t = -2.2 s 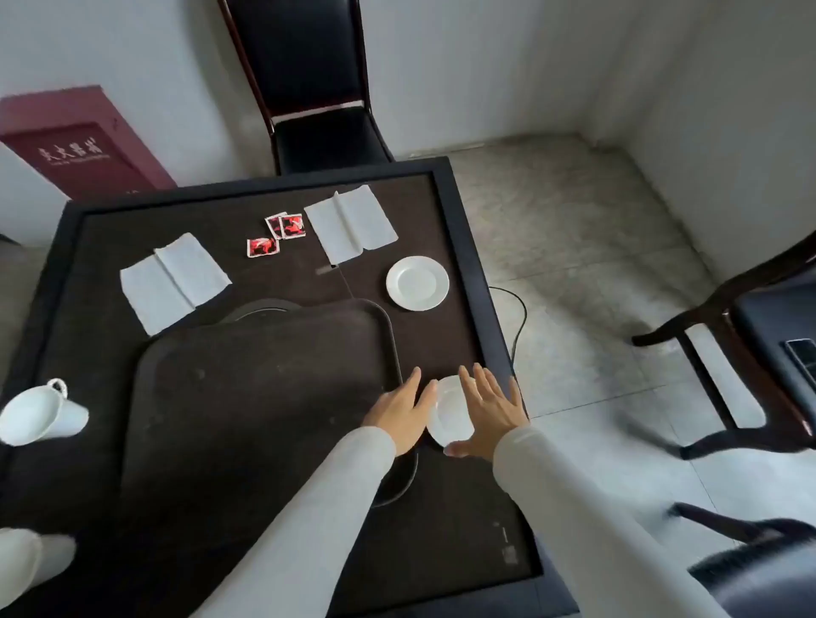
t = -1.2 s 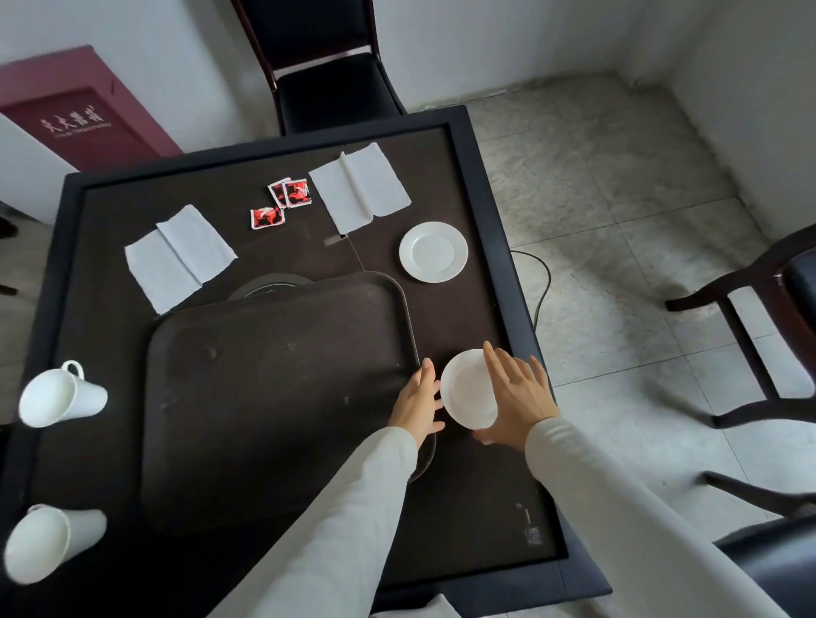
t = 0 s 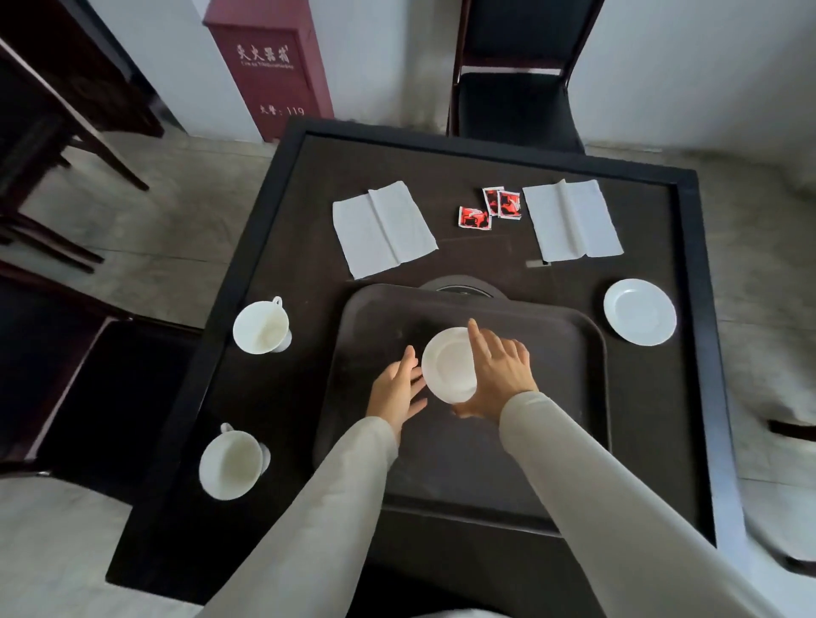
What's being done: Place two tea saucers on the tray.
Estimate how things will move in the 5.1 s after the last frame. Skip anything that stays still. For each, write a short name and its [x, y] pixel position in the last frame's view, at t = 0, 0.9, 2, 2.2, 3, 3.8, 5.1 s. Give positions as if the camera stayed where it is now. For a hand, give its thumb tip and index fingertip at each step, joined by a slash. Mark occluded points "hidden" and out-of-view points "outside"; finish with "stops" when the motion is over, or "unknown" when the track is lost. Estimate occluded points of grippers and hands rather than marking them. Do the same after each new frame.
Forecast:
white saucer: [455, 366] [415, 352] [422, 348] stops
white saucer: [640, 312] [640, 312] [640, 312] [637, 310] [633, 305] [530, 367] [527, 371]
left hand: [412, 348]/[419, 360] [372, 341]/[378, 351] [619, 298]/[604, 279] [627, 300]/[614, 285] [626, 287]/[613, 276] [503, 376]/[513, 368] [459, 355]/[466, 345]
right hand: [450, 410]/[473, 320] [405, 393]/[432, 315] [617, 339]/[663, 286] [617, 349]/[662, 287] [619, 339]/[668, 273] [521, 409]/[550, 327] [510, 357]/[542, 320]

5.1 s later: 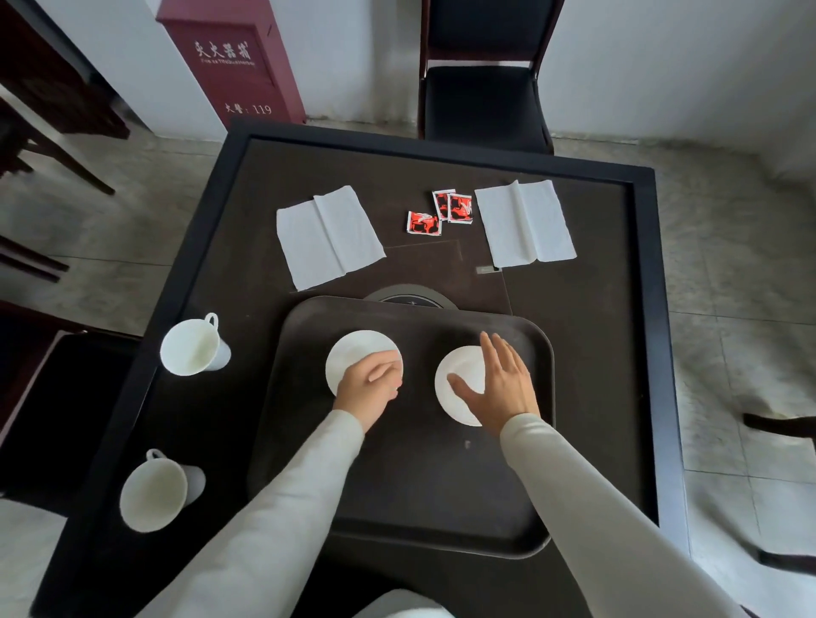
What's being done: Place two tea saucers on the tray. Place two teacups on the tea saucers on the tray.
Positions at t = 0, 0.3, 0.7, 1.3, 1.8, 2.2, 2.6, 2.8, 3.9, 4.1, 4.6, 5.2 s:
white teacup: [194, 347] [194, 347] [194, 347] [215, 347] [214, 349] [206, 353] [236, 354] [278, 358] [359, 365] stops
left hand: [395, 372]/[402, 361] [322, 313]/[329, 304] [267, 285]/[272, 270] [165, 346]/[157, 330] [174, 363]/[174, 353] [167, 365]/[164, 353] [196, 365]/[196, 350] [245, 366]/[245, 347] [338, 367]/[335, 345] [338, 369]/[336, 346] [339, 370]/[336, 344] [271, 407]/[277, 386]
right hand: [450, 372]/[486, 331] [415, 344]/[443, 306] [356, 319]/[379, 280] [214, 371]/[208, 301] [207, 372]/[199, 312] [200, 383]/[193, 328] [204, 391]/[233, 333] [244, 399]/[281, 339] [339, 396]/[374, 346] [338, 396]/[373, 346] [334, 395]/[372, 341] [307, 408]/[346, 338]

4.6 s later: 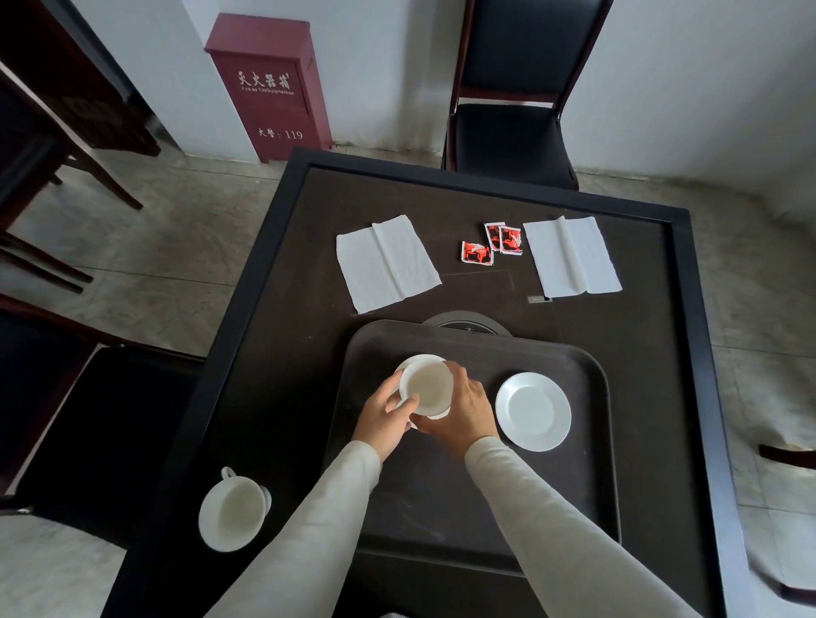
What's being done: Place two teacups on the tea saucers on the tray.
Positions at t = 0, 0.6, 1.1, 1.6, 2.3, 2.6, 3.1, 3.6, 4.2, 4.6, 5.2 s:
white teacup: [235, 512] [235, 512] [235, 512] [231, 513] [324, 497] [450, 480] [560, 442] [559, 412] [553, 414] stops
left hand: [415, 393]/[410, 367] [355, 428]/[358, 408] [204, 454]/[214, 441] [221, 469]/[236, 460] [305, 455]/[315, 443] [417, 448]/[420, 433] [525, 431]/[532, 412] [532, 423]/[538, 404] [533, 435]/[532, 413] [532, 431]/[527, 409] [517, 443]/[515, 425]
right hand: [409, 418]/[443, 366] [396, 430]/[433, 363] [255, 535]/[285, 450] [218, 567]/[260, 463] [300, 536]/[342, 465] [439, 526]/[456, 443] [554, 475]/[576, 418] [580, 438]/[568, 386] [578, 441]/[560, 389] [576, 439]/[557, 386] [599, 426]/[594, 380]

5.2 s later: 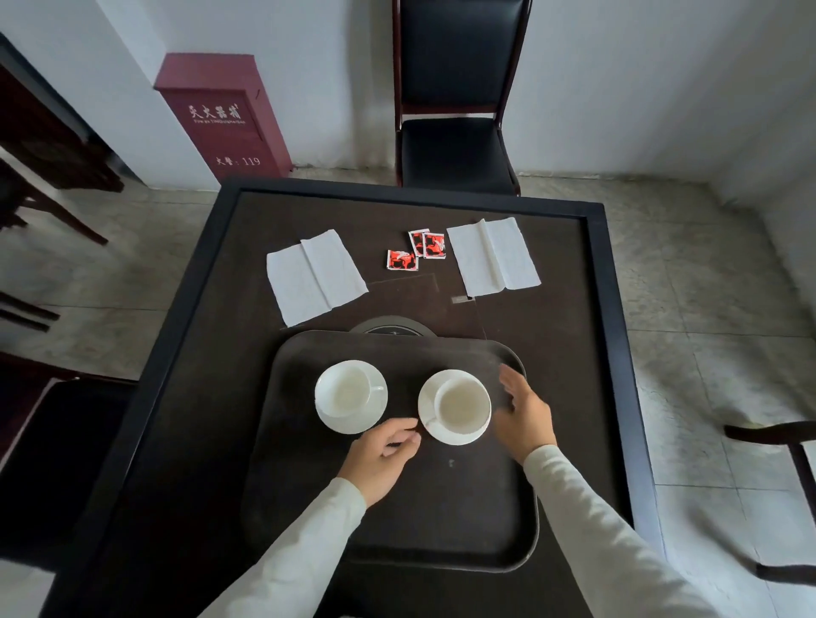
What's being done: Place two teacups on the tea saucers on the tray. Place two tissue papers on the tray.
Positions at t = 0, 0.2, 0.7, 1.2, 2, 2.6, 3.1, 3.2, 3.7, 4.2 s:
white tissue paper: [315, 276] [315, 276] [315, 276] [315, 276] [314, 280] [315, 255] [316, 330] [311, 363] [316, 482] [331, 507]
left hand: [416, 437]/[419, 420] [340, 415]/[350, 413] [244, 291]/[253, 283] [272, 256]/[295, 240] [291, 254]/[297, 255] [274, 237]/[283, 239] [263, 303]/[270, 303] [257, 320]/[264, 320] [269, 443]/[280, 447] [286, 489]/[289, 475]
right hand: [503, 414]/[500, 371] [495, 385]/[486, 353] [367, 310]/[374, 297] [316, 298]/[329, 293] [329, 294]/[331, 302] [355, 253]/[355, 254] [372, 312]/[367, 310] [370, 335]/[367, 333] [372, 453]/[369, 454] [378, 473]/[373, 479]

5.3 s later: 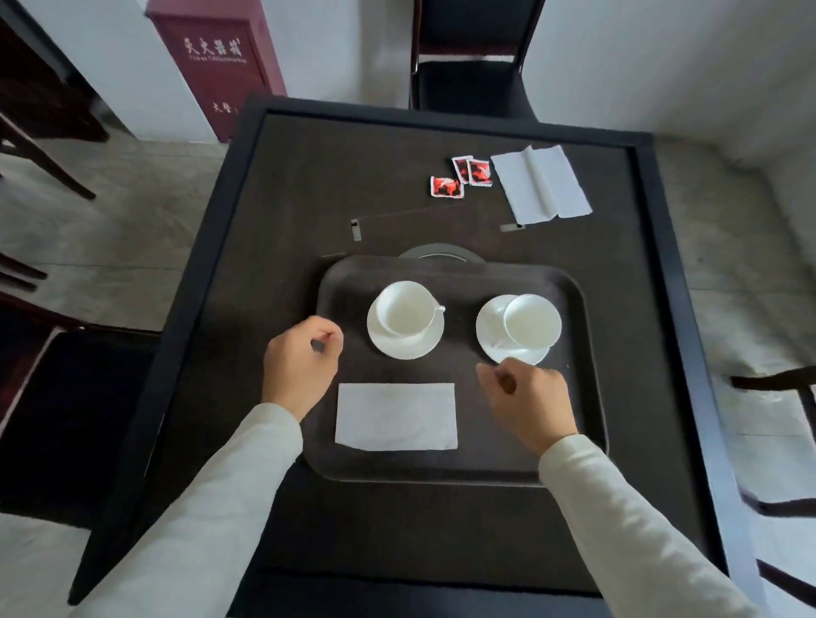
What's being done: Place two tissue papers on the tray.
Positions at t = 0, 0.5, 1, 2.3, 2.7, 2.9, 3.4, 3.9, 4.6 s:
white tissue paper: [541, 185] [541, 185] [541, 185] [600, 156] [655, 118] [646, 156] [440, 373] [399, 413] [404, 409]
left hand: [335, 336]/[341, 334] [493, 162]/[499, 156] [527, 140]/[554, 127] [557, 145]/[560, 140] [583, 102]/[572, 107] [568, 112]/[550, 122] [375, 332]/[376, 331] [354, 380]/[354, 378] [358, 385]/[356, 380]
right hand: [483, 368]/[498, 391] [609, 221]/[615, 215] [569, 207]/[586, 197] [627, 161]/[626, 165] [713, 114]/[700, 132] [713, 136]/[696, 158] [511, 329]/[511, 338] [452, 380]/[453, 383] [454, 386]/[456, 391]

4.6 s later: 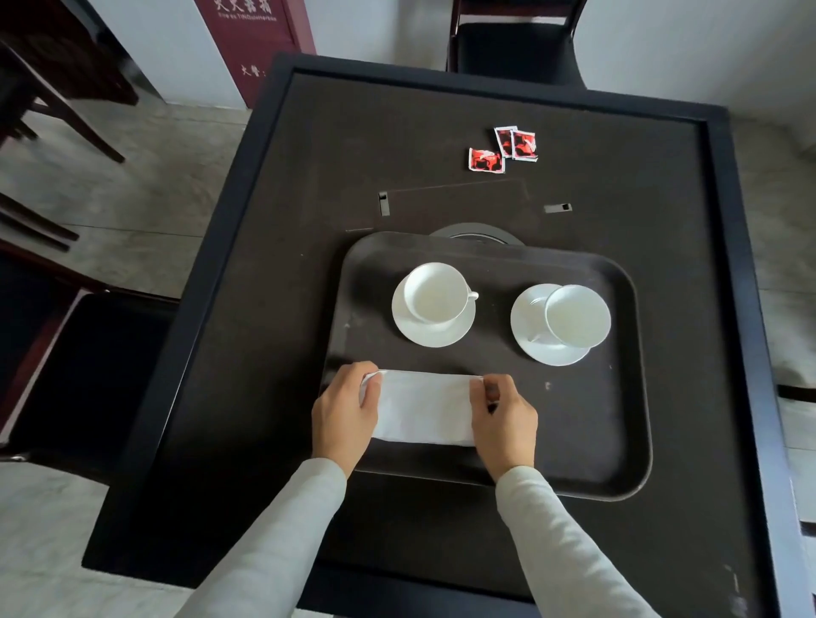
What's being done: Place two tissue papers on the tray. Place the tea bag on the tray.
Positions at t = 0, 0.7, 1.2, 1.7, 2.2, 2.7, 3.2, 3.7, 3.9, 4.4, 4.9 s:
red tea bag packet: [486, 161] [486, 161] [486, 161] [486, 161] [486, 161] [478, 159] [476, 146] [473, 151] [470, 154] [474, 144] [474, 138]
red tea bag packet: [524, 145] [524, 145] [524, 145] [524, 145] [524, 145] [524, 145] [524, 145] [523, 153] [525, 152] [492, 146] [485, 146]
left hand: [376, 377]/[374, 372] [358, 374]/[351, 366] [372, 262]/[379, 245] [491, 131]/[490, 117] [472, 131]/[474, 121] [462, 138]/[464, 130] [474, 146]/[478, 140] [475, 150]/[473, 143] [472, 153]/[472, 147] [478, 140]/[484, 137] [482, 141]/[488, 131]
right hand: [478, 384]/[480, 389] [500, 393]/[504, 405] [578, 350]/[579, 362] [570, 178]/[566, 181] [496, 149]/[497, 139] [484, 149]/[489, 152] [491, 147]/[490, 145] [520, 140]/[540, 141] [524, 140]/[538, 138] [503, 135]/[505, 141] [494, 132]/[499, 138]

